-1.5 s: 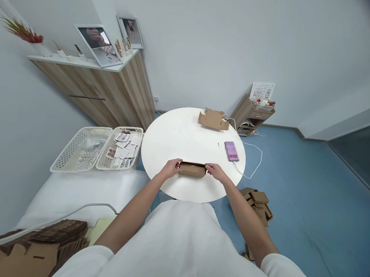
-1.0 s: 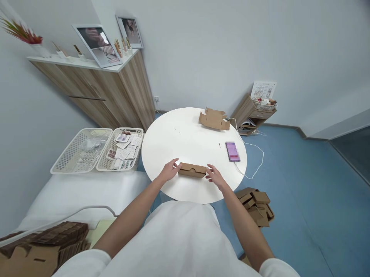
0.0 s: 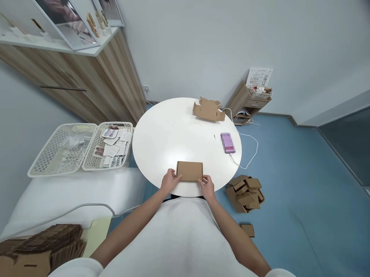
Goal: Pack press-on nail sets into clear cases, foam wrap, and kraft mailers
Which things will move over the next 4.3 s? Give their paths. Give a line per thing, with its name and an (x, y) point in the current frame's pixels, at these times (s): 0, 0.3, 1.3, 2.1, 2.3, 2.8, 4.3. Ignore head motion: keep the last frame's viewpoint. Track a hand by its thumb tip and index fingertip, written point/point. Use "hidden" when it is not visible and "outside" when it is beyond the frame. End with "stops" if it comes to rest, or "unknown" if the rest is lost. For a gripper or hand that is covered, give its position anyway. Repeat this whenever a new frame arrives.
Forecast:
folded kraft mailer box: (190, 171) (191, 171) (191, 172) (213, 171) (243, 179) (299, 201) hidden
left hand: (181, 177)/(176, 174) (182, 177)/(177, 174) (180, 175)/(175, 171) (204, 176)/(200, 168) (235, 182)/(231, 172) (287, 197)/(288, 189) (160, 196)/(158, 189)
right hand: (200, 180)/(203, 176) (202, 177)/(205, 174) (205, 177)/(208, 172) (222, 184)/(225, 175) (249, 194)/(254, 187) (298, 216)/(305, 216) (182, 190)/(179, 182)

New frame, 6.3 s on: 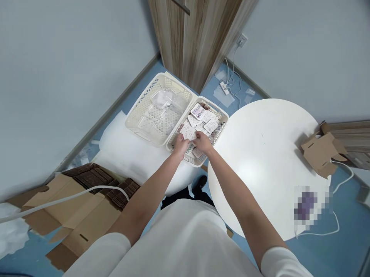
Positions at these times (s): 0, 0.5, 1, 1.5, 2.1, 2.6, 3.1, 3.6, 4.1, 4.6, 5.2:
teal press-on nail set card: (188, 132) (208, 151) (269, 219) (282, 239) (277, 233) (276, 234) (284, 235) (271, 219) (225, 176) (222, 174) (225, 164)
left hand: (190, 142)/(188, 133) (210, 157)/(207, 148) (268, 222)/(265, 215) (278, 237)/(278, 234) (268, 240)/(277, 218) (267, 238)/(275, 219) (278, 242)/(285, 223) (264, 226)/(269, 209) (218, 180)/(222, 167) (215, 182)/(216, 167) (216, 174)/(219, 159)
right hand: (194, 141)/(195, 132) (211, 157)/(209, 151) (273, 229)/(276, 218) (295, 250)/(285, 233) (288, 245)/(284, 228) (277, 249)/(287, 228) (283, 244)/(288, 224) (270, 227)/(274, 209) (226, 185)/(230, 170) (221, 186)/(230, 173) (221, 179)/(234, 167)

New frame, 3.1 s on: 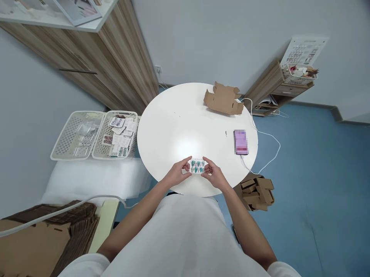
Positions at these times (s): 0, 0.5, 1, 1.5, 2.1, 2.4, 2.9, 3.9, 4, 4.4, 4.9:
teal press-on nail set card: (197, 166) (187, 162) (156, 155) (153, 155) (152, 146) stops
left hand: (192, 174)/(193, 157) (182, 169)/(181, 155) (150, 161)/(150, 150) (147, 164)/(147, 152) (146, 157)/(146, 145) (144, 160)/(143, 149) (138, 172)/(136, 165) (84, 147)/(80, 147) (92, 148)/(91, 147) stops
right hand: (203, 175)/(203, 158) (193, 169)/(191, 154) (159, 161)/(159, 149) (155, 164)/(161, 151) (152, 159)/(160, 145) (151, 165)/(159, 149) (163, 168)/(165, 159) (90, 142)/(86, 141) (97, 142)/(97, 142) (100, 144)/(101, 141) unknown

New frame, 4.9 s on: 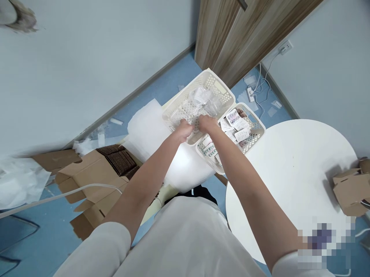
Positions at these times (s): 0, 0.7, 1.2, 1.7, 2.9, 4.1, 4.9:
clear hinged plastic case: (193, 123) (196, 116) (254, 181) (289, 263) (290, 269) outside outside
left hand: (197, 128)/(189, 120) (194, 122)/(189, 116) (248, 191)/(240, 176) (281, 256)/(272, 239) outside/(291, 253) outside/(294, 260) outside/(296, 263)

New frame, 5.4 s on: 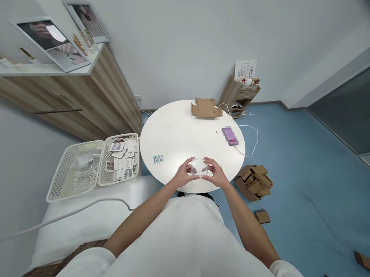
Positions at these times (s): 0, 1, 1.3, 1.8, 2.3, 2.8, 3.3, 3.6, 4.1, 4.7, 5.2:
clear hinged plastic case: (199, 167) (211, 161) (216, 158) (219, 157) (219, 156) (218, 158) (214, 156) (209, 157) (204, 158) stops
left hand: (199, 178)/(195, 158) (212, 170)/(205, 154) (218, 167)/(210, 152) (222, 166)/(213, 152) (220, 164)/(211, 150) (216, 167)/(213, 160) (215, 169)/(211, 162) (211, 169)/(207, 163) (204, 169)/(197, 165) stops
right hand: (203, 178)/(204, 163) (216, 170)/(214, 157) (223, 167)/(219, 154) (226, 162)/(222, 152) (226, 163)/(223, 151) (224, 152)/(219, 152) (220, 150)/(214, 152) (220, 162)/(216, 159) (213, 164)/(211, 162) (212, 165)/(210, 161) (211, 167)/(209, 162)

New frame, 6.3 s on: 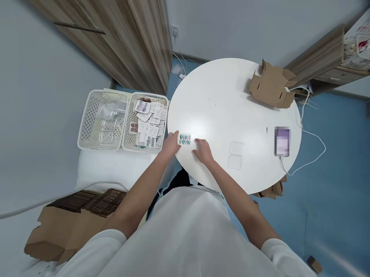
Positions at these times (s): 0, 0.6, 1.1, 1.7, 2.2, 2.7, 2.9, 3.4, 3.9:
teal press-on nail set card: (185, 139) (185, 139) (185, 139) (185, 140) (191, 143) (211, 160) (227, 168) (237, 163) (235, 162)
left hand: (180, 146)/(179, 132) (180, 144)/(183, 134) (180, 144)/(183, 133) (180, 144)/(184, 134) (187, 149)/(188, 136) (206, 167)/(209, 153) (220, 174)/(223, 160) (231, 170)/(234, 157) (229, 168)/(231, 155)
right hand: (195, 151)/(196, 140) (189, 145)/(190, 135) (189, 145)/(190, 136) (189, 146)/(191, 136) (193, 150)/(197, 136) (214, 168)/(219, 154) (229, 175)/(232, 160) (239, 171)/(240, 158) (237, 169)/(239, 157)

